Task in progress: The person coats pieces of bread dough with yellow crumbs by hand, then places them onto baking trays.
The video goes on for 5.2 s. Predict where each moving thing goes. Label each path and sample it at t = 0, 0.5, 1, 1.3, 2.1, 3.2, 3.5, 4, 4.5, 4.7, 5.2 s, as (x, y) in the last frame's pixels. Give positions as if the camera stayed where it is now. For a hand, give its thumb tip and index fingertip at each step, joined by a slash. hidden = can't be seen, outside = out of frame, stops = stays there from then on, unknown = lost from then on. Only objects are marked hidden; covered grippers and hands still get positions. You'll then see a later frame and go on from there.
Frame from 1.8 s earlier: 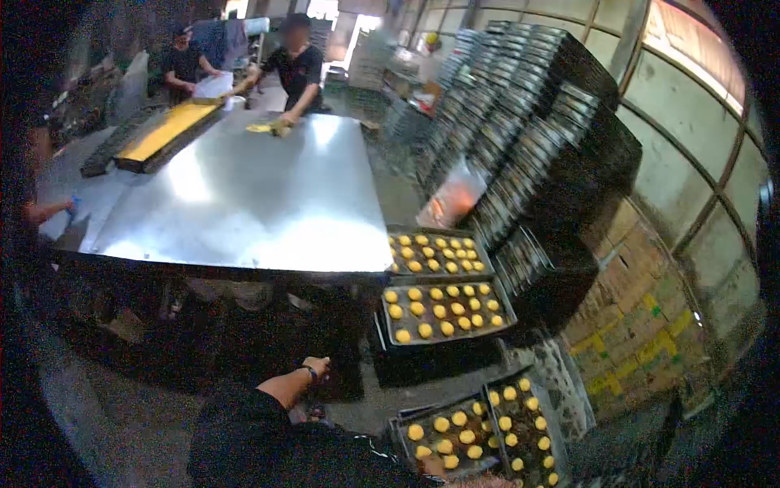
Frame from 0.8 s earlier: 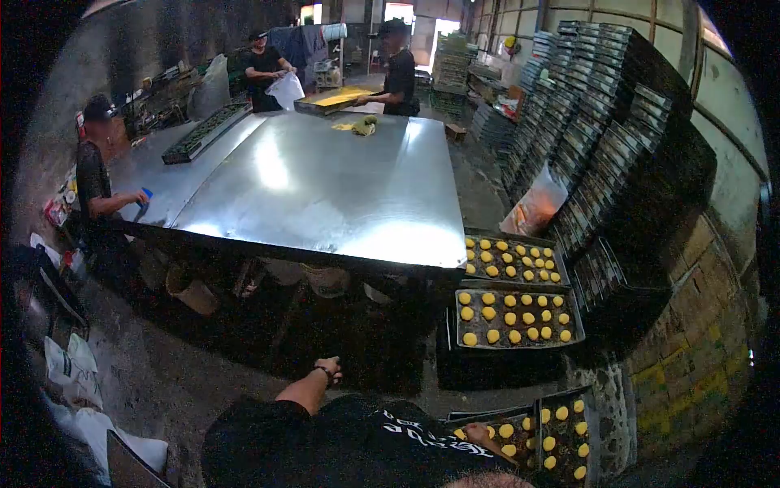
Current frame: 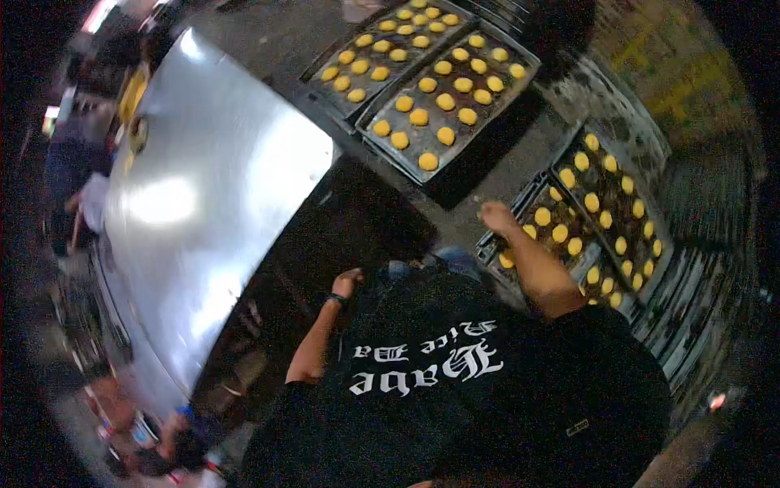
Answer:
metal baking tray of yellow dough balls: (448, 100) (448, 100) (447, 90) (445, 85) (463, 88) (480, 78) (490, 66) stops
metal baking tray of yellow dough balls: (384, 49) (384, 49) (384, 49) (384, 49) (384, 49) (384, 49) (384, 49) (384, 49) (384, 49) (384, 49) (337, 108)
left hand: (362, 269)/(366, 274) (404, 83)/(407, 88) (400, 96)/(403, 102) (389, 110)/(394, 114) (410, 100)/(407, 103) (433, 104)/(432, 102) (455, 99)/(450, 101) (390, 103)/(389, 109) (377, 124)/(382, 121) (369, 126)/(375, 124) (368, 127)/(367, 127)
right hand: (481, 218)/(484, 213) (489, 72)/(491, 73) (487, 56)/(491, 60) (490, 59)/(494, 63) (513, 84)/(512, 84) (519, 94)/(519, 97) (502, 96)/(501, 102) (435, 70)/(435, 71) (390, 61)/(393, 61) (367, 71)/(372, 71) (350, 77)/(349, 78)

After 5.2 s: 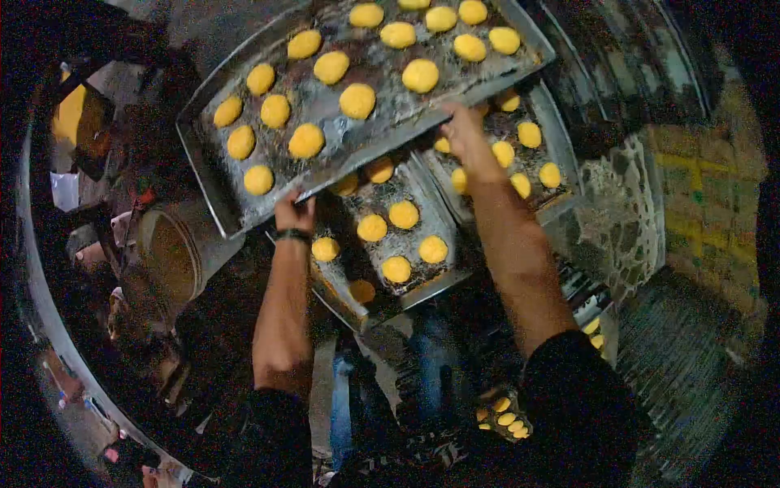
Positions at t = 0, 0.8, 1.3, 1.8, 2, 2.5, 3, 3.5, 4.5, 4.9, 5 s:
metal baking tray of yellow dough balls: (356, 91) (399, 69) (553, 60) (583, 68) (575, 66) (591, 111) stops
metal baking tray of yellow dough balls: (372, 232) (372, 232) (372, 232) (372, 232) (372, 232) (372, 232) (372, 232) (273, 225) (502, 155) (547, 129) (548, 124)
left hand: (297, 195)/(300, 190) (312, 192)/(313, 192) (460, 47)/(460, 52) (520, 21)/(521, 26) (510, 27)/(508, 34) (367, 108)/(371, 114) (302, 309)/(309, 317) (292, 288)/(295, 291) (359, 243)/(364, 236) (401, 137)/(398, 145) (409, 127)/(410, 133)
right hand: (443, 107)/(445, 103) (480, 184)/(481, 172) (548, 148)/(542, 148) (565, 118)/(562, 117) (570, 107)/(567, 102) (450, 93)/(440, 99) (383, 204)/(386, 204) (382, 200)/(388, 205) (544, 262)/(534, 260) (539, 256)/(529, 246) (535, 246)/(524, 240)

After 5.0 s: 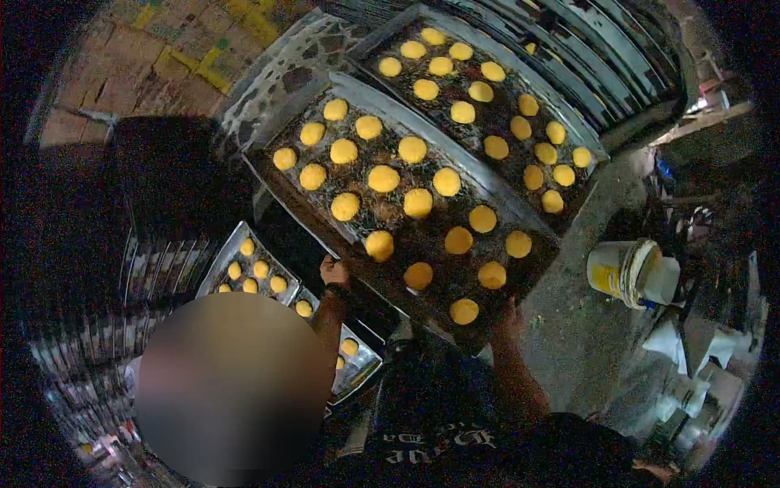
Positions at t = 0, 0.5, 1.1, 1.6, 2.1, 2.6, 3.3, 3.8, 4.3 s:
metal baking tray of yellow dough balls: (400, 205) (401, 203) (374, 229) stops
metal baking tray of yellow dough balls: (246, 271) (246, 271) (246, 271) (246, 271) (254, 327) (250, 321) (232, 327) (237, 309) (274, 280)
left hand: (332, 260)/(334, 265) (346, 261)/(356, 258) (386, 274)/(384, 277) (363, 401)/(366, 400) (288, 361)/(285, 366) (269, 350)/(270, 350) (258, 358)/(258, 356) (244, 370)/(244, 364) (221, 333)/(221, 328)
right hand: (505, 300)/(495, 296) (508, 294)/(504, 291) (479, 340)/(480, 339) (321, 324)/(328, 322) (297, 306)/(304, 307) (298, 315)/(298, 310) (276, 337)/(274, 328) (265, 342)/(264, 340) (308, 310)/(306, 308)

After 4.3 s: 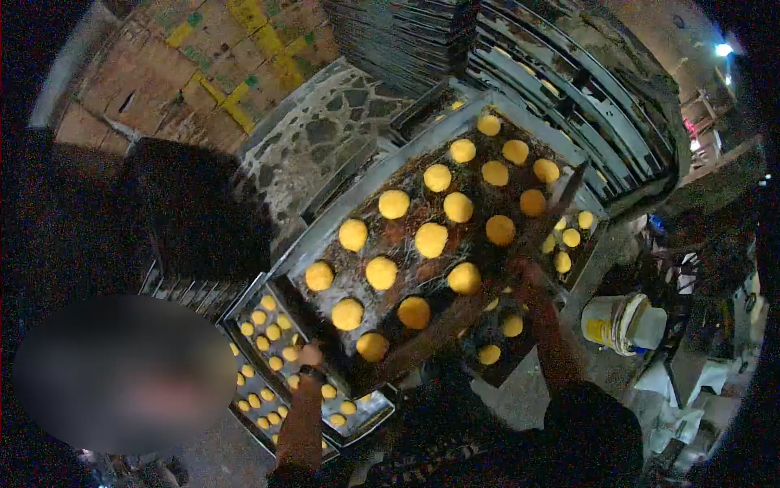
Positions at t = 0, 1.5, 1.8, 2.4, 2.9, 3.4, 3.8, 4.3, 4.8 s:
metal baking tray of yellow dough balls: (427, 244) (315, 313) stops
metal baking tray of yellow dough balls: (305, 360) (386, 336) (383, 335) (377, 341) (376, 310) (400, 272) (383, 282) (385, 290) (374, 292)
left hand: (307, 341)/(306, 334) (460, 418)/(464, 413) (462, 420)/(465, 414) (478, 433)/(478, 429) (460, 407)/(459, 401) (455, 381)/(451, 372) (432, 393)/(434, 381) (437, 396)/(439, 388) (466, 434)/(468, 432)
right hand: (516, 259)/(509, 260) (411, 273)/(410, 268) (407, 264)/(404, 256) (433, 291)/(427, 290) (430, 248)/(426, 248) (448, 210)/(447, 209) (441, 230)/(438, 230) (416, 225)/(410, 220) (421, 204)/(397, 198)

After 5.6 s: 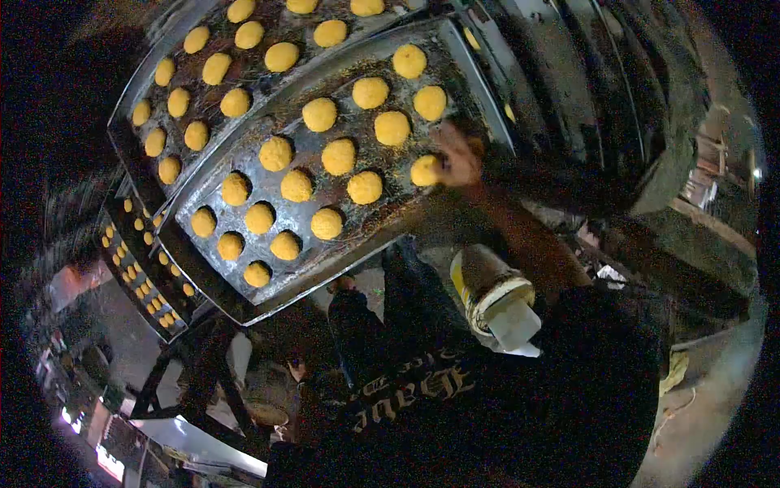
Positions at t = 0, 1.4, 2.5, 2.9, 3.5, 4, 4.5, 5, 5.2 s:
left hand: (282, 329)/(278, 326) (385, 369)/(377, 360) (401, 211)/(371, 187) (354, 199)/(322, 176) (319, 176)/(287, 155) (367, 182)/(351, 150) (403, 171)/(378, 148) (391, 212)/(353, 203) (364, 239)/(328, 232)
right hand: (431, 165)/(432, 136) (429, 97)/(420, 69) (363, 183)/(347, 155) (371, 140)/(355, 111) (343, 142)/(335, 112) (454, 84)/(451, 54) (471, 121)/(478, 91) (422, 191)/(407, 165) (405, 233)/(379, 215)

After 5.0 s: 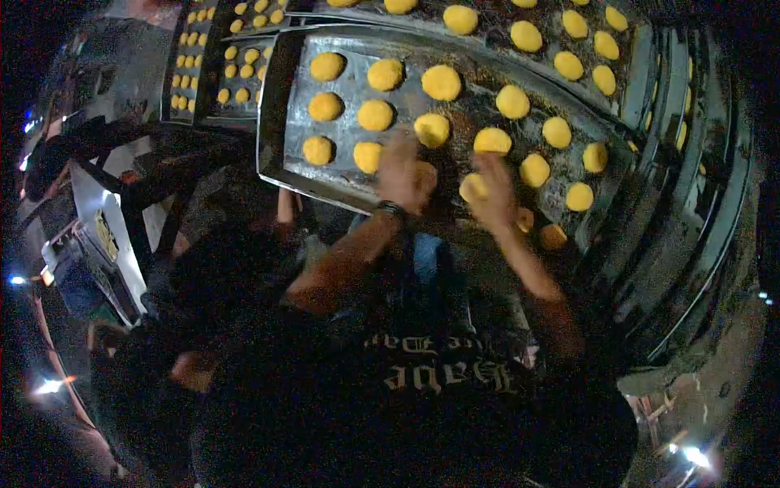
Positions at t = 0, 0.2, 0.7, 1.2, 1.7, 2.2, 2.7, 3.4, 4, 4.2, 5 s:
smooth gray baking tray of yellow dough balls: (190, 55) (190, 55) (190, 55) (190, 55) (190, 55) (190, 55) (190, 55) (260, 67) (251, 55) (250, 55) (250, 63)
left hand: (430, 173)/(414, 138) (386, 172)/(367, 140) (355, 164)/(339, 135) (354, 166)/(335, 139) (368, 200)/(361, 175) (278, 177)/(271, 164) (268, 168)/(278, 167) (262, 170)/(262, 171) (295, 187)/(298, 192) (302, 209)/(306, 214) (276, 200)/(280, 198)
right hand: (467, 182)/(478, 155) (421, 198)/(418, 166) (474, 200)/(480, 172) (484, 213)/(492, 210) (481, 131)/(498, 112) (432, 125)/(436, 107) (418, 128)/(423, 118) (303, 13)/(330, 13) (321, 27)/(323, 28) (329, 55)/(328, 52) (336, 49)/(336, 52)

